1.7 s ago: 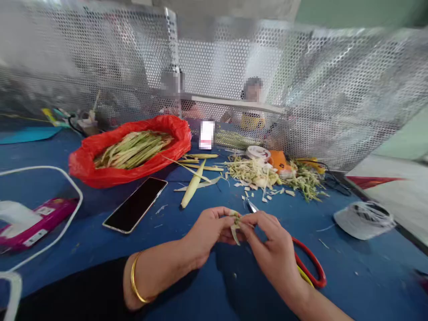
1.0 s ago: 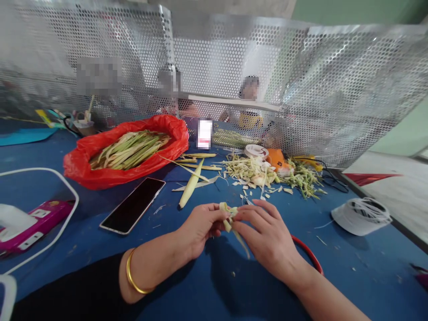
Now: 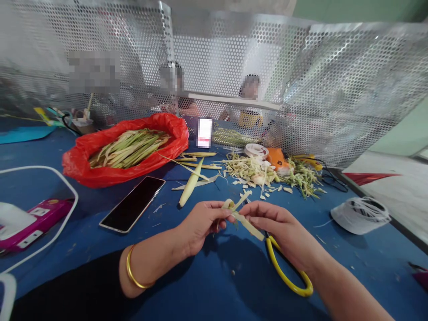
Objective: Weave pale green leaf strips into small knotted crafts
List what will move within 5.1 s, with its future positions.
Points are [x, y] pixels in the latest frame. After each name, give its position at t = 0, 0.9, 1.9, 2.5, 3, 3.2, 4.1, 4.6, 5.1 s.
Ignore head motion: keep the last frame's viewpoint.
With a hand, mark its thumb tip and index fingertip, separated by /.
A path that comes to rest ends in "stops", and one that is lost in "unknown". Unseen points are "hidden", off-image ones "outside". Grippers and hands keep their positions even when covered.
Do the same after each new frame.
pale green woven leaf knot: [232, 209] [238, 216] [239, 223] [236, 211] [242, 233] [247, 243] [250, 245] [230, 207] [229, 212]
left hand: [234, 214]/[235, 213] [238, 219]/[236, 219] [233, 227]/[241, 231] [234, 218]/[237, 219] [237, 237]/[245, 244] [236, 249]/[244, 261] [258, 252]/[252, 261] [236, 204]/[236, 213] [237, 205]/[234, 205]
right hand: [248, 216]/[242, 215] [243, 217]/[246, 229] [239, 220]/[240, 220] [242, 221]/[242, 223] [241, 217]/[242, 227] [245, 215]/[249, 224] [241, 213]/[240, 223] [223, 230]/[220, 238] [228, 245]/[238, 260]

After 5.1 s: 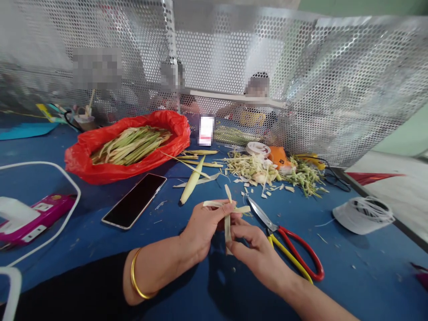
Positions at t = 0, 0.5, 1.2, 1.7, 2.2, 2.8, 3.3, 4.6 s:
pale green woven leaf knot: [230, 210] [225, 205] [243, 231] [236, 217] [236, 211] [238, 217] [244, 242] [240, 225]
left hand: [238, 203]/[236, 203] [234, 199]/[230, 198] [249, 229]/[250, 232] [242, 217]/[238, 217] [243, 211]/[235, 215] [243, 208]/[242, 222] [251, 244]/[244, 256] [247, 215]/[238, 227]
right hand: [229, 242]/[239, 258] [235, 225]/[243, 246] [249, 204]/[252, 218] [242, 215]/[250, 230] [250, 208]/[258, 222] [257, 203]/[253, 202] [244, 217]/[248, 231] [246, 218]/[246, 226]

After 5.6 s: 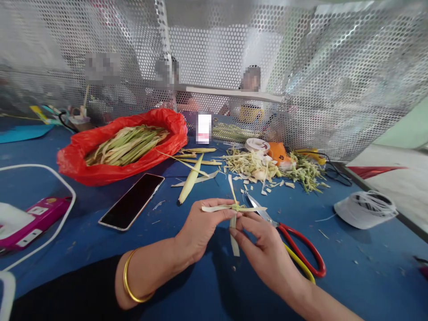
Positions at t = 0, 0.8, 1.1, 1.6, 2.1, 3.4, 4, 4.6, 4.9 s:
pale green woven leaf knot: [236, 209] [238, 211] [238, 216] [237, 211] [244, 223] [237, 214] [238, 210] [239, 212] [237, 207]
left hand: [240, 212]/[237, 203] [243, 216]/[240, 213] [241, 211]/[239, 219] [240, 201]/[238, 210] [252, 229]/[247, 226] [241, 213]/[240, 216] [239, 204]/[242, 210] [237, 209]/[240, 210] [233, 197]/[241, 205]
right hand: [234, 227]/[242, 245] [239, 219]/[244, 235] [240, 223]/[248, 243] [242, 217]/[248, 233] [247, 208]/[249, 219] [240, 220]/[245, 235] [241, 214]/[243, 228] [245, 211]/[245, 221] [245, 210]/[244, 219]

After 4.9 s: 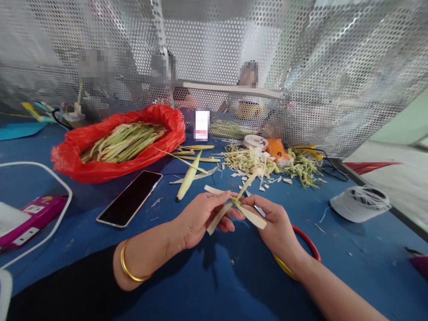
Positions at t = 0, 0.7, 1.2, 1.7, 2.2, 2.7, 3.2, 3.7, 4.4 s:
pale green woven leaf knot: [235, 202] [236, 204] [239, 220] [242, 222] [236, 228] [232, 208] [232, 208] [233, 209] [235, 210]
left hand: [231, 193]/[239, 200] [233, 199]/[235, 203] [244, 217]/[241, 220] [227, 181]/[237, 204] [241, 221]/[241, 232] [239, 209]/[247, 215] [239, 208]/[240, 203] [241, 211]/[243, 208] [241, 213]/[244, 208]
right hand: [243, 205]/[242, 214] [242, 207]/[236, 208] [241, 206]/[241, 212] [247, 204]/[248, 218] [250, 202]/[251, 207] [244, 212]/[235, 216] [240, 220]/[232, 224] [237, 219]/[232, 222] [234, 227]/[223, 229]

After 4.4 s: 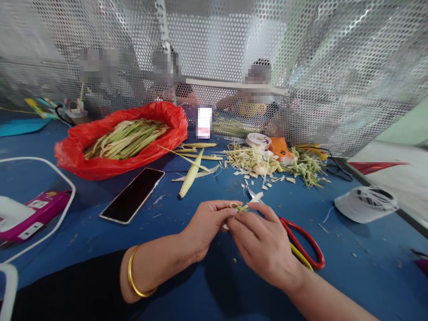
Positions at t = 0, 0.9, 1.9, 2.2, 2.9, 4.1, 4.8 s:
pale green woven leaf knot: [238, 209] [234, 201] [238, 205] [236, 203] [232, 202] [239, 208] [238, 208]
left hand: [244, 211]/[246, 207] [236, 202]/[236, 200] [245, 215]/[245, 211] [240, 203]/[240, 206] [236, 200]/[234, 202] [240, 212]/[238, 210] [238, 211]/[237, 211]
right hand: [237, 225]/[226, 227] [248, 208]/[236, 202] [242, 206]/[249, 218] [244, 203]/[243, 210] [238, 215]/[238, 226] [241, 214]/[247, 223] [240, 208]/[249, 226]

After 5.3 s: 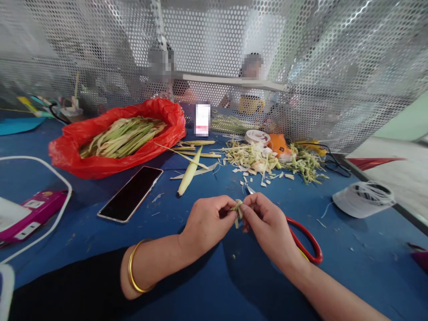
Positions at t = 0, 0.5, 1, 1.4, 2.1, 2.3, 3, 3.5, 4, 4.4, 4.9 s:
pale green woven leaf knot: [238, 209] [241, 218] [248, 222] [249, 232] [247, 230] [241, 207] [236, 199] stops
left hand: [234, 211]/[242, 213] [235, 220]/[244, 225] [253, 226]/[255, 228] [252, 239]/[247, 245] [250, 240]/[248, 248] [247, 213]/[243, 221] [243, 203]/[239, 213] [243, 202]/[239, 212] [243, 201]/[239, 212] [242, 201]/[237, 213] [241, 200]/[240, 211]
right hand: [241, 203]/[243, 210] [243, 207]/[243, 216] [250, 197]/[250, 206] [241, 201]/[242, 212] [237, 203]/[240, 213] [257, 194]/[252, 191] [220, 214]/[217, 226] [227, 217]/[222, 218] [228, 212]/[225, 221] [229, 220]/[223, 227] [228, 213]/[224, 222]

